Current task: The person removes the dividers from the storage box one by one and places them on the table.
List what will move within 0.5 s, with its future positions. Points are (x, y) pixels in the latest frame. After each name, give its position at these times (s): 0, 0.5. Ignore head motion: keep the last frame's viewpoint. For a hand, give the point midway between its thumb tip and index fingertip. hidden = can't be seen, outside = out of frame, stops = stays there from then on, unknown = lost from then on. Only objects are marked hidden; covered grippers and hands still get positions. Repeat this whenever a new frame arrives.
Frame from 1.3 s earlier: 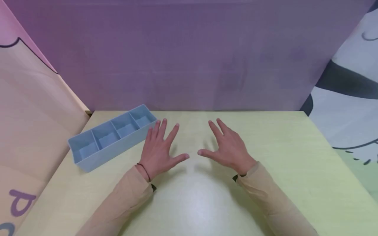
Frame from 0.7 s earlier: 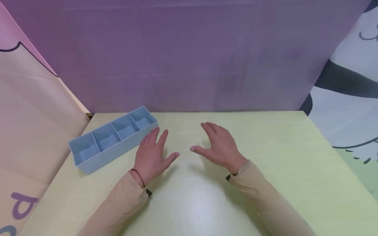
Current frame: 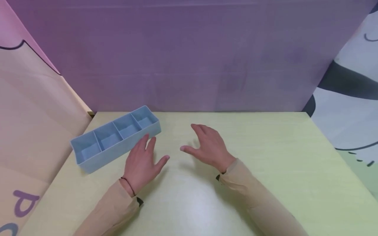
left hand: (162, 147) (147, 150)
right hand: (188, 136) (179, 132)

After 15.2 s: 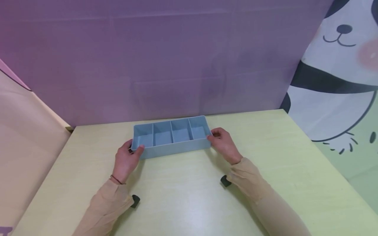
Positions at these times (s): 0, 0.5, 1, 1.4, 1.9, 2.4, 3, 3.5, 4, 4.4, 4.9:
blue plastic divider: (154, 134) (156, 135) (156, 135) (158, 135) (159, 135) stops

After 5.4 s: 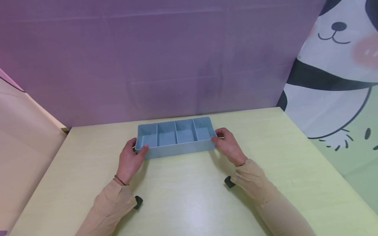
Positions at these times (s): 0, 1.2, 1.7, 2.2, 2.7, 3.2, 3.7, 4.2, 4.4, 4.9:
left hand: (142, 142) (152, 136) (156, 136) (157, 135) (159, 137) (158, 137) stops

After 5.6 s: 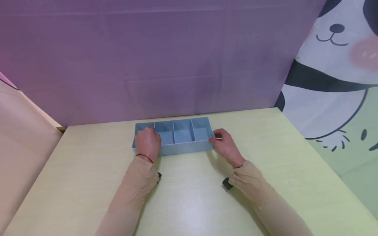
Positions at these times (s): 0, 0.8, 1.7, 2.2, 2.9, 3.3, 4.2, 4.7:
blue plastic divider: (155, 132) (154, 131) (153, 130) (152, 129) (152, 128) (152, 127) (150, 125) (154, 125)
left hand: (155, 135) (154, 133) (153, 130) (152, 129) (150, 127) (149, 127) (147, 123) (149, 119)

